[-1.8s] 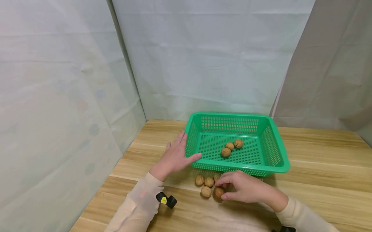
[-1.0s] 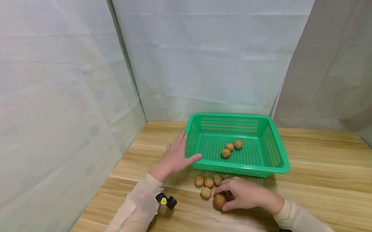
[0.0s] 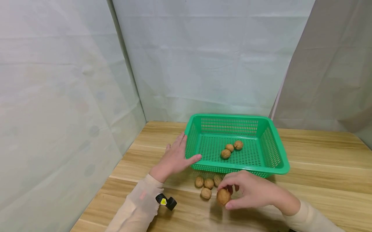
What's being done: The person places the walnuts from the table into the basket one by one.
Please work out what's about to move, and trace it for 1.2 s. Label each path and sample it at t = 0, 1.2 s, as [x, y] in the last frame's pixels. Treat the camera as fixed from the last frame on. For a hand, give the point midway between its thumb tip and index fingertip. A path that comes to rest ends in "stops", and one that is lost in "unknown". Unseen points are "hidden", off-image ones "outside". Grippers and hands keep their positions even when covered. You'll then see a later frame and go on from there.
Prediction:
dark brown walnut: [224, 196] [268, 112]
right hand: [216, 201] [261, 113]

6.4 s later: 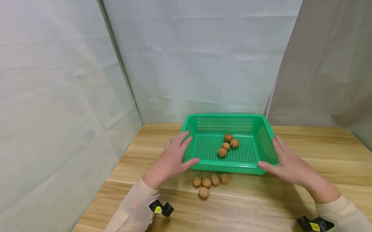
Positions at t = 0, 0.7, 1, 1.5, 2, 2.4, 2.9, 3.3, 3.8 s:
light brown oval walnut: [196, 181] [196, 181] [196, 181] [197, 180] [197, 181] [196, 181] [202, 184] [201, 168] [210, 124]
left hand: [190, 149] [202, 184] [197, 185] [194, 182] [193, 182] [193, 182] [198, 185] [197, 169] [206, 124]

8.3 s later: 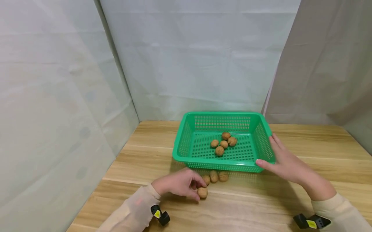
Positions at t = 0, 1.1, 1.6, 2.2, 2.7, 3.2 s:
pale tan walnut: [202, 192] [202, 192] [201, 186] [198, 179] [196, 163] hidden
left hand: [197, 195] [197, 195] [197, 189] [194, 182] [192, 167] unknown

